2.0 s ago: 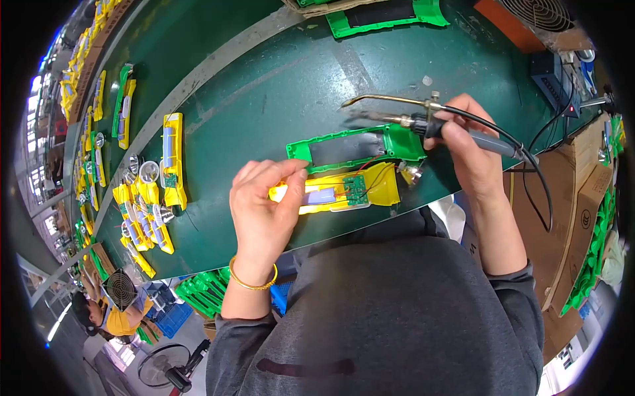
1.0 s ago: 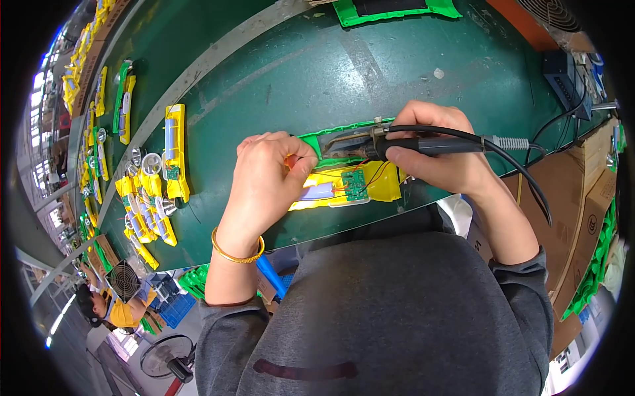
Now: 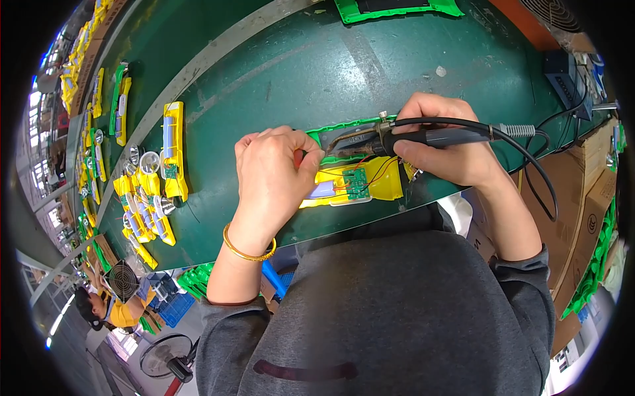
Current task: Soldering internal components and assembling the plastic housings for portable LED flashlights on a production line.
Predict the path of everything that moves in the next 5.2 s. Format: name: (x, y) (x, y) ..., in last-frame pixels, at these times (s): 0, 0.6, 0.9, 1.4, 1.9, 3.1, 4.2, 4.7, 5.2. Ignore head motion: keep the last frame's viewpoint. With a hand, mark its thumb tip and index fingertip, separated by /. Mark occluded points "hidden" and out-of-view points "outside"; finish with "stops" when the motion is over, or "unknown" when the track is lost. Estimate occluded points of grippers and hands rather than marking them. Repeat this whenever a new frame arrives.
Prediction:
soldering iron with solder feed tube: (399, 141) (400, 142) (399, 143) (429, 134) (473, 140) (496, 133) (482, 132) stops
green flashlight housing half: (349, 141) (349, 141) (349, 141) (349, 141) (369, 139) (414, 127) stops
left hand: (315, 154)/(309, 156) (313, 152)/(308, 156) (313, 153)/(308, 157) (313, 152)/(308, 156) (308, 153)/(302, 136) (378, 139)/(375, 139) (387, 137)/(382, 138) (387, 136)/(383, 136) unknown
right hand: (399, 149)/(406, 138) (402, 148)/(409, 136) (398, 152)/(406, 139) (428, 136)/(433, 123) (477, 142)/(471, 130) (512, 133)/(499, 120) (487, 143)/(491, 131) (479, 140)/(483, 131) (480, 142)/(487, 133)

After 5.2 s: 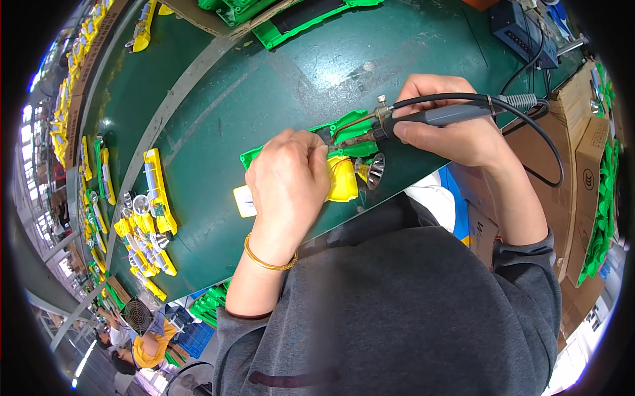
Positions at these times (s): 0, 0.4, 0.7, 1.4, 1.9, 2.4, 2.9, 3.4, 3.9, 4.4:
soldering iron with solder feed tube: (397, 122) (437, 111) (424, 90) (444, 109) (452, 97) (439, 99) (443, 112) (361, 150) (346, 136) (447, 120)
green flashlight housing half: (319, 138) (319, 138) (319, 138) (324, 137) (260, 156) (111, 128) (104, 156) stops
yellow flashlight half with battery and circuit: (334, 181) (334, 181) (334, 181) (309, 184) (259, 183) (122, 141) (114, 151) stops
yellow flashlight half with battery and circuit: (157, 192) (157, 192) (157, 192) (157, 192) (157, 192) (157, 192) (197, 203) (294, 165) (308, 163) (316, 160)
right hand: (401, 133)/(409, 121) (440, 107)/(439, 99) (437, 83)/(423, 83) (461, 105)/(446, 103) (463, 95)/(452, 91) (450, 98)/(444, 93) (451, 109)/(447, 105) (380, 147)/(373, 137) (356, 139)/(349, 126) (474, 126)/(452, 112)

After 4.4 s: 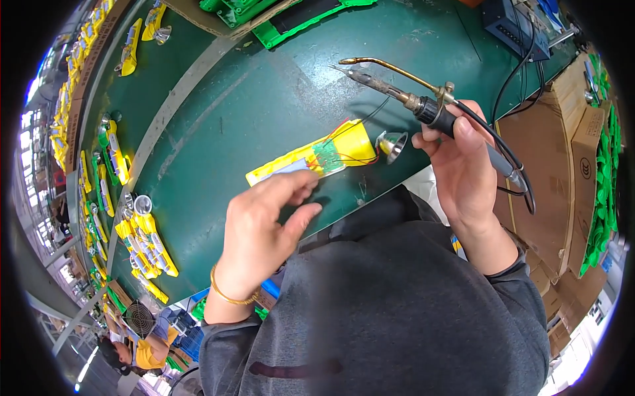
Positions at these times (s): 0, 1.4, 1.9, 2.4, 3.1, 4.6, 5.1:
soldering iron with solder feed tube: (439, 117) (414, 162) (427, 153) (474, 116) (488, 101) (383, 117) (381, 117)
yellow flashlight half with battery and circuit: (313, 160) (341, 176) stops
green flashlight housing half: (308, 14) (308, 14) (308, 14) (326, 5) (335, 115) stops
left hand: (312, 203)/(313, 189) (324, 166)/(323, 162) (324, 162)/(323, 156) (301, 42)/(298, 37) (380, 124)/(381, 112) (290, 149)/(291, 151) (293, 140)/(292, 143)
right hand: (465, 121)/(444, 109) (417, 172)/(424, 154) (435, 163)/(440, 146) (490, 116)/(477, 107) (503, 101)/(489, 96) (384, 126)/(389, 112) (381, 124)/(388, 113)

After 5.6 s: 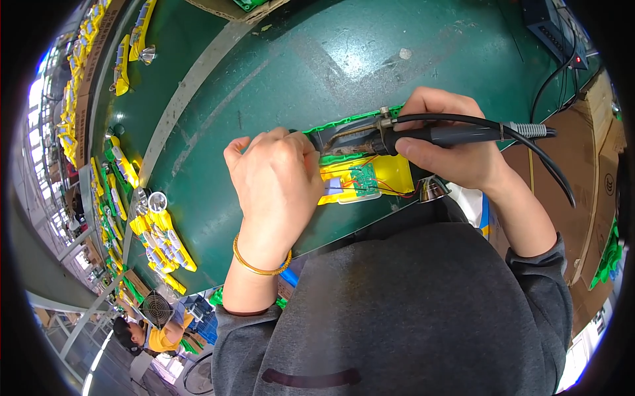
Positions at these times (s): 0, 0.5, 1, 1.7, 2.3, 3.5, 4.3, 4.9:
soldering iron with solder feed tube: (400, 140) (418, 131) (448, 117) (456, 99) (494, 113) (528, 100) (527, 92) (528, 86)
yellow flashlight half with battery and circuit: (350, 181) (350, 181) (350, 181) (350, 181) (350, 181) (350, 181) (374, 155) (181, 64)
green flashlight housing half: (349, 137) (349, 137) (369, 130) (411, 111) (411, 111) (411, 111) (412, 102) (151, 50)
left hand: (301, 155)/(301, 157) (301, 152)/(302, 154) (301, 151)/(289, 117) (385, 139)/(385, 135) (393, 126)/(391, 130) (402, 123)/(403, 119) (355, 123)/(351, 104) (182, 92)/(153, 65)
right hand: (400, 150)/(408, 136) (415, 140)/(422, 128) (457, 116)/(454, 107) (473, 92)/(461, 92) (500, 121)/(504, 106) (536, 109)/(535, 96) (541, 91)/(528, 85) (542, 91)/(530, 78)

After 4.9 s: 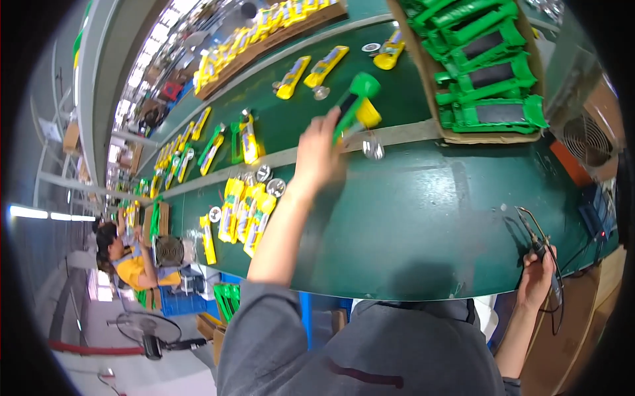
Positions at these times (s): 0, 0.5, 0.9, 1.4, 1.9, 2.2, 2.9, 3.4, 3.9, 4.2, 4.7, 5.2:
soldering iron with solder feed tube: (540, 249) (542, 241) (540, 243) (484, 256) (474, 234) (472, 235) (472, 231) (471, 231) (507, 260) (498, 286) (484, 292) (491, 291)
yellow flashlight half with battery and circuit: (352, 126) (299, 115) stops
green flashlight housing half: (350, 105) (302, 96) stops
yellow flashlight half with battery and circuit: (230, 210) (217, 213) (226, 192) (439, 251) (439, 251) (444, 252) (447, 252) (450, 252) (444, 249) stops
left hand: (340, 142)/(337, 110) (236, 183)/(220, 165) (231, 210)/(219, 190) (416, 267)/(430, 229) (394, 275)/(408, 271) (421, 263)/(428, 256) (427, 258)/(429, 250) (436, 252)/(437, 242) (440, 261)/(443, 256) (435, 259)/(435, 256) stops
right hand: (548, 254)/(544, 245) (548, 247)/(544, 238) (547, 249)/(542, 239) (494, 258)/(489, 247) (483, 235)/(478, 231) (481, 238)/(478, 234) (481, 234)/(476, 230) (479, 235)/(475, 229) (514, 266)/(510, 255) (504, 293)/(506, 284) (479, 297)/(488, 292) (489, 297)/(495, 291)

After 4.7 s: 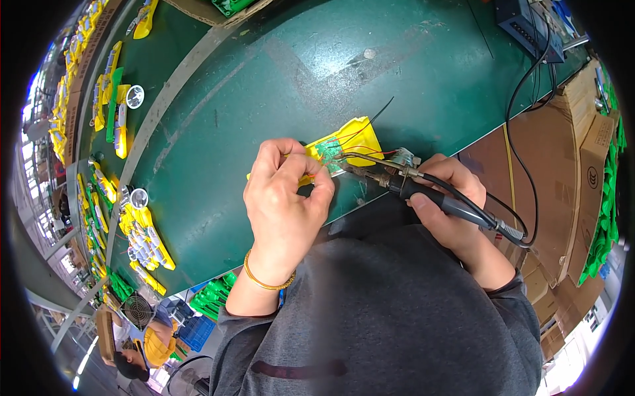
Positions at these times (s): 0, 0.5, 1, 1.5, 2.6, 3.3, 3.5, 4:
soldering iron with solder feed tube: (412, 188) (425, 182) (342, 120) (361, 128) (437, 166) (514, 66) (507, 61) (483, 61)
yellow flashlight half with battery and circuit: (319, 154) (319, 154) (312, 162) (322, 152) (340, 145) stops
yellow flashlight half with battery and circuit: (148, 278) (148, 278) (148, 278) (148, 278) (148, 278) (148, 278) (147, 263) hidden
left hand: (316, 176)/(314, 175) (315, 176)/(312, 175) (304, 247)/(295, 225) (321, 174)/(325, 165) (339, 168)/(339, 168) (143, 268)/(134, 273) (159, 269)/(153, 275) unknown
right hand: (408, 199)/(420, 185) (425, 193)/(431, 180) (357, 123)/(351, 112) (379, 134)/(371, 117) (446, 178)/(455, 157) (527, 71)/(511, 61) (523, 67)/(506, 56) (497, 54)/(491, 56)

